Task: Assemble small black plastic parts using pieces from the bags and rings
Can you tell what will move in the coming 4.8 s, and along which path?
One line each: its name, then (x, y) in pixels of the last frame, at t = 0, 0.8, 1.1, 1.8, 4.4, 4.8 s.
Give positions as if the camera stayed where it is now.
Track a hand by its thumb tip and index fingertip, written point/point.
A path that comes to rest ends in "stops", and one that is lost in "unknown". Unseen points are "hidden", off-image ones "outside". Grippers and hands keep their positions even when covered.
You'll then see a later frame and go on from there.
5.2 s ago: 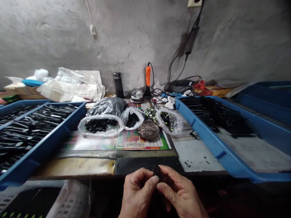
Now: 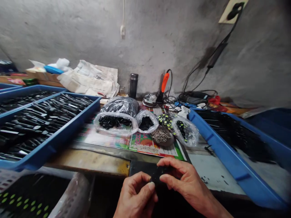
long black plastic handle: (161, 173) (167, 181) (169, 188) (171, 192) hidden (165, 169)
small black plastic tip: (154, 179) (162, 184) (165, 191) (168, 193) hidden (167, 161)
left hand: (155, 181)/(151, 186) (168, 187)/(162, 199) (166, 195)/(165, 203) (169, 197)/(169, 205) unknown
right hand: (160, 176)/(157, 167) (168, 177)/(169, 184) (168, 184)/(174, 193) (171, 188)/(170, 191) (166, 146)/(166, 147) (172, 160)/(171, 164)

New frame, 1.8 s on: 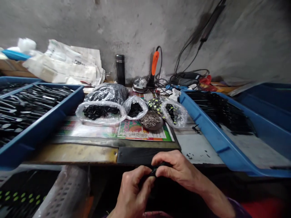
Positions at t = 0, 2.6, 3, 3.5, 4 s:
long black plastic handle: (156, 171) hidden (150, 152) (152, 156) (152, 157)
small black plastic tip: (153, 173) hidden (152, 144) (156, 147) (155, 148)
tiny metal spring: hidden hidden (157, 144) (155, 157) hidden
right hand: (154, 169)/(155, 170) (155, 130)/(155, 131) (158, 143)/(157, 147) (158, 157)/(156, 161) (150, 158)/(154, 156)

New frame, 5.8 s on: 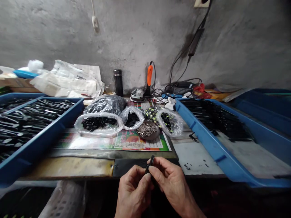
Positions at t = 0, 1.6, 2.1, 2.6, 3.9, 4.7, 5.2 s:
long black plastic handle: (149, 170) hidden hidden hidden (156, 177) (155, 176) (154, 176)
small black plastic tip: (152, 160) hidden hidden hidden (159, 167) (160, 167) (156, 166)
small black and green button: hidden hidden (170, 129) (168, 161) (157, 177) (155, 177) (154, 177)
right hand: (149, 165)/(148, 171) (172, 129)/(168, 130) (170, 128)/(171, 130) (168, 161)/(169, 164) (156, 178)/(161, 179) (157, 177)/(164, 169) (162, 181)/(157, 177)

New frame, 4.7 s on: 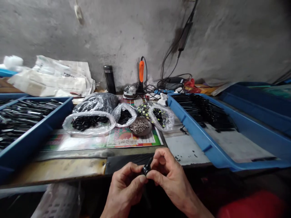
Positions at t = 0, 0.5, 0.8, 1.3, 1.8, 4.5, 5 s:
long black plastic handle: (146, 170) (144, 170) (143, 169) (142, 168) stops
small black plastic tip: (150, 161) (146, 161) (146, 159) (145, 159) (142, 157) (145, 157) (145, 157)
small black and green button: (145, 171) (144, 171) (143, 170) (142, 168) (140, 167) hidden hidden
left hand: (147, 174)/(144, 175) (144, 174)/(142, 175) (144, 172)/(142, 173) (143, 171)/(141, 172) (142, 170)/(141, 169) (145, 172)/(144, 170) (145, 172)/(143, 170)
right hand: (147, 171)/(154, 162) (151, 174)/(147, 170) (148, 173)/(148, 169) (147, 175)/(146, 167) (144, 174)/(145, 166) (146, 164)/(146, 173) (145, 164)/(146, 175)

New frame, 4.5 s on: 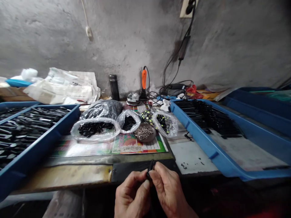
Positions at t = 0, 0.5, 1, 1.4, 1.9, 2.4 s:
right hand: (153, 171)/(153, 181) (152, 171)/(153, 183) (149, 172)/(152, 180) (149, 171)/(152, 180) (148, 174)/(151, 183) (146, 171)/(149, 183)

